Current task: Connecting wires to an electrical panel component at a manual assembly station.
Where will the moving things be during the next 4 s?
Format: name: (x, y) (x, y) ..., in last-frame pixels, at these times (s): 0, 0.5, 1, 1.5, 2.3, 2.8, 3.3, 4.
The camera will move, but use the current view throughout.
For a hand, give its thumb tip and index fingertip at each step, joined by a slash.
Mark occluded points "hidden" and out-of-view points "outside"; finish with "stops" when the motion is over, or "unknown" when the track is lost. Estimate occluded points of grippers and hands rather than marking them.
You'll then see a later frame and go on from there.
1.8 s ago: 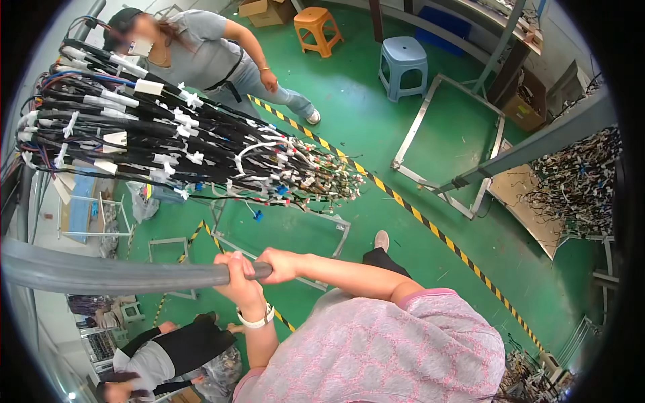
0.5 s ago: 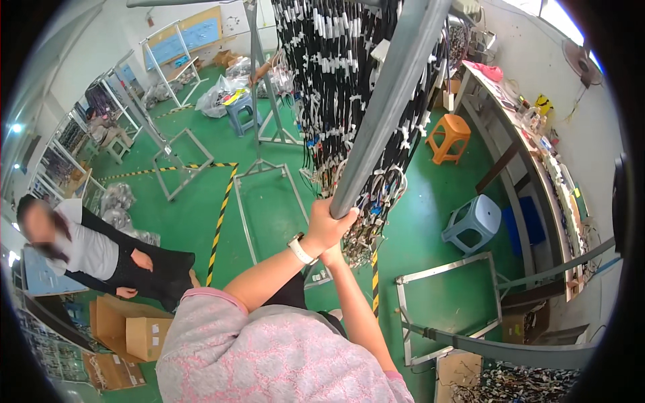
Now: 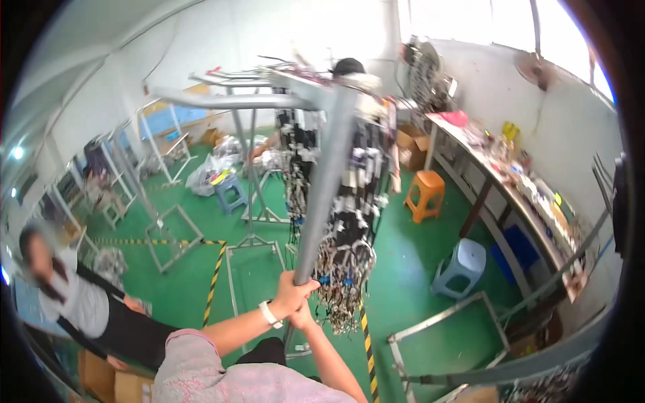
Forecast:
metal rack loaded with wire harnesses: (333, 191) (321, 202) (357, 211) (381, 203) (380, 181) (399, 164) (395, 161) (409, 148)
left hand: (317, 283)/(308, 288) (321, 293)/(311, 303) (373, 301)/(364, 310) (392, 273)/(382, 280) (451, 220)/(445, 219) (453, 205)/(448, 207) (449, 205)/(444, 208) (442, 195)/(438, 200)
right hand: (280, 305)/(289, 283) (299, 314)/(304, 314) (340, 318)/(344, 311) (357, 290)/(366, 290) (417, 242)/(420, 241) (421, 228)/(424, 226) (419, 226)/(422, 227) (452, 275)/(461, 261)

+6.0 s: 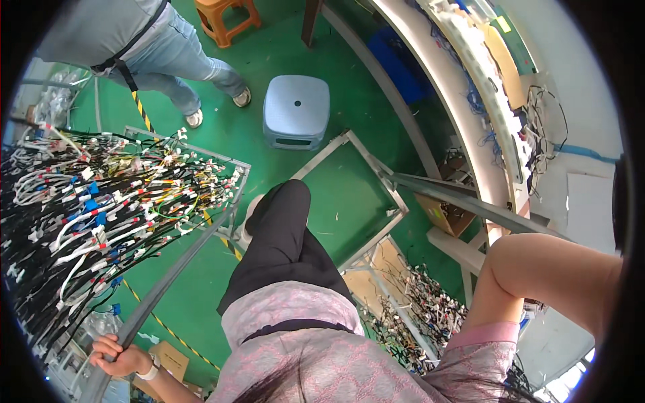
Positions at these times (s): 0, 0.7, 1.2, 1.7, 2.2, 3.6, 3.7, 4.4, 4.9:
metal rack loaded with wire harnesses: (101, 217) (102, 170) (130, 142) (115, 158) stops
empty metal rack: (484, 210) (484, 210) (484, 210) (525, 245) (489, 317) (489, 317) (489, 317) (533, 285) (516, 321)
harness rack with cardboard-lined base: (418, 312) (418, 312) (418, 312) (418, 312) (418, 312) (445, 377) (441, 370) (477, 386) (477, 386)
left hand: (97, 356)/(105, 354) (155, 176)/(147, 174) (140, 128)/(141, 130) (209, 182)/(211, 187) (215, 140)/(219, 142) (298, 165)/(298, 168) (300, 164)/(299, 166) (291, 143)/(289, 144) (267, 95)/(264, 98)

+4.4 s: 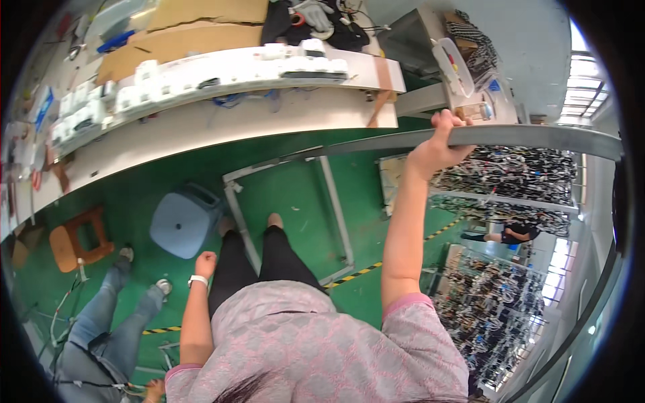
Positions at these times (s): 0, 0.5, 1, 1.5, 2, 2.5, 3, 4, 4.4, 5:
empty metal rack: (459, 136) (481, 152) (485, 127) (498, 126) (502, 112) (502, 116) (499, 111) (490, 102) (483, 96) (483, 96)
left hand: (213, 254)/(213, 255) (167, 254)/(168, 257) (182, 235)/(183, 238) (188, 245)/(188, 248) (267, 211)/(267, 212) (207, 223)/(204, 221) (208, 224)/(210, 227) (219, 253)/(222, 256) (237, 256)/(236, 257) (114, 363)/(98, 368)
right hand: (445, 113)/(472, 118) (473, 138)/(488, 142) (474, 116)/(491, 126) (486, 112)/(499, 124) (481, 100)/(499, 111) (480, 100)/(495, 113) (489, 105)/(493, 110) (352, 106)/(359, 107) (315, 151)/(309, 148) (68, 237)/(70, 225)

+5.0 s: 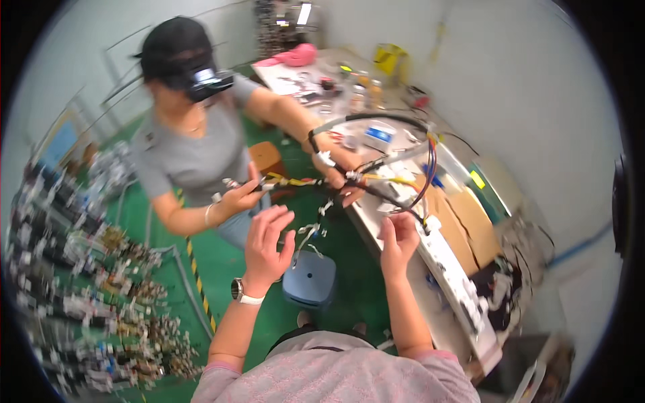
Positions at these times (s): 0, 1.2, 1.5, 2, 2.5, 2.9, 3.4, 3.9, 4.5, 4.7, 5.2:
black wire harness with connectors: (353, 176) (426, 180) (427, 179) (416, 189) (404, 182) (400, 190) (401, 191) (394, 194) (401, 195) (404, 199) (409, 206)
left hand: (292, 233)/(292, 218) (376, 200)/(374, 184) (390, 250)/(387, 239) (373, 274)/(365, 283) (363, 242)/(353, 252) (367, 256)/(363, 262) (375, 256)/(370, 264) (373, 260)/(366, 267) (372, 254)/(371, 260) (372, 248)/(373, 251) (385, 227)/(375, 236)
right hand: (384, 218)/(388, 219) (420, 249)/(415, 253) (444, 216)/(438, 224) (470, 243)/(460, 238) (419, 226)/(418, 221) (418, 233)/(421, 219) (417, 231)/(419, 224) (411, 231)/(411, 220) (411, 224)/(412, 221) (410, 222)/(417, 211) (358, 313)/(360, 308)

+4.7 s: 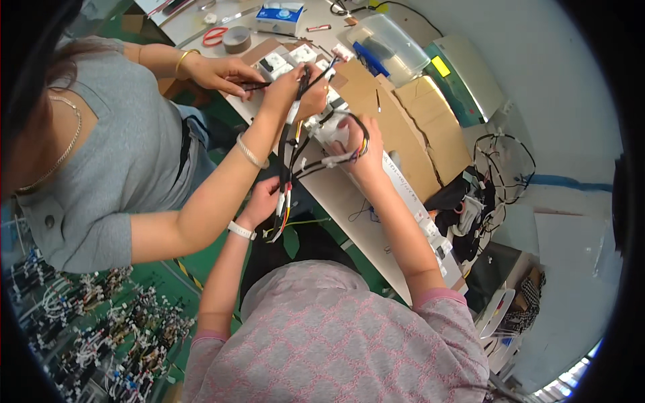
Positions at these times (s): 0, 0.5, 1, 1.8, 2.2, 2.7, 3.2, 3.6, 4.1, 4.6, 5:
light blue plastic stool: (251, 198) (251, 198) (287, 194) (270, 270) (267, 276) hidden hidden hidden hidden hidden hidden
black wire harness with connectors: (297, 156) (289, 144) (265, 148) (293, 158) (308, 161) (312, 149) (380, 148) (388, 172) (392, 200) (408, 184) (404, 179)
left hand: (288, 186)/(290, 189) (294, 165)/(285, 177) (264, 156)/(253, 165) (285, 162)/(275, 175) (289, 159)/(280, 175) (263, 173)/(260, 186) (266, 292)/(254, 297) (353, 217)/(353, 229) (391, 180)/(406, 192) (350, 287)/(344, 291) (365, 216)/(363, 226)
right hand: (335, 144)/(344, 126) (295, 256)/(296, 251) (279, 196)/(288, 183) (250, 269)/(276, 273) (270, 241)/(277, 241) (363, 248)/(346, 229) (417, 149)/(429, 142) (492, 210)/(490, 187) (337, 269)/(328, 273) (415, 290)/(390, 285) (408, 276)/(399, 278)

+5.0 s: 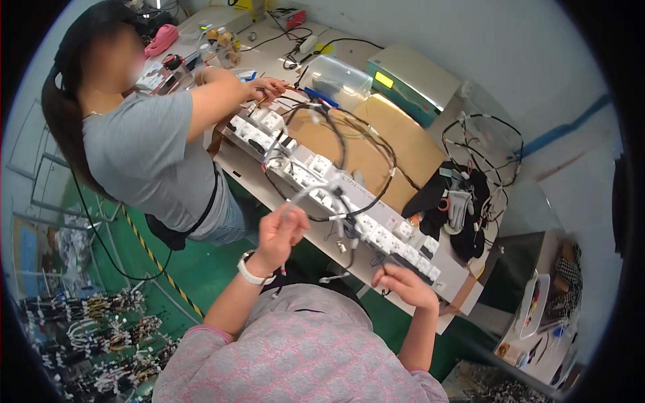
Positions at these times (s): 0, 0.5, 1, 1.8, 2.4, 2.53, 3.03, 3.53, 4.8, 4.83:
black wire harness with connectors: (338, 181) (344, 188) (333, 188) (335, 177) (329, 166) (328, 164) (328, 163) (332, 166) (331, 186) (332, 186)
left hand: (290, 212)/(302, 227) (310, 235)/(310, 223) (317, 241)/(321, 232) (308, 203)/(310, 196) (310, 194)/(307, 188) (312, 195)/(304, 185) (313, 202)/(304, 202) (311, 204)/(298, 211) (301, 190)/(306, 187) (301, 190)/(305, 186)
right hand: (382, 278)/(376, 284) (387, 183)/(373, 173) (390, 175)/(383, 157) (326, 186)/(330, 177) (320, 178)/(320, 171) (322, 177)/(324, 169) (319, 178)/(323, 176) (336, 187)/(342, 178) (340, 223)/(342, 217) (340, 223)/(343, 216)

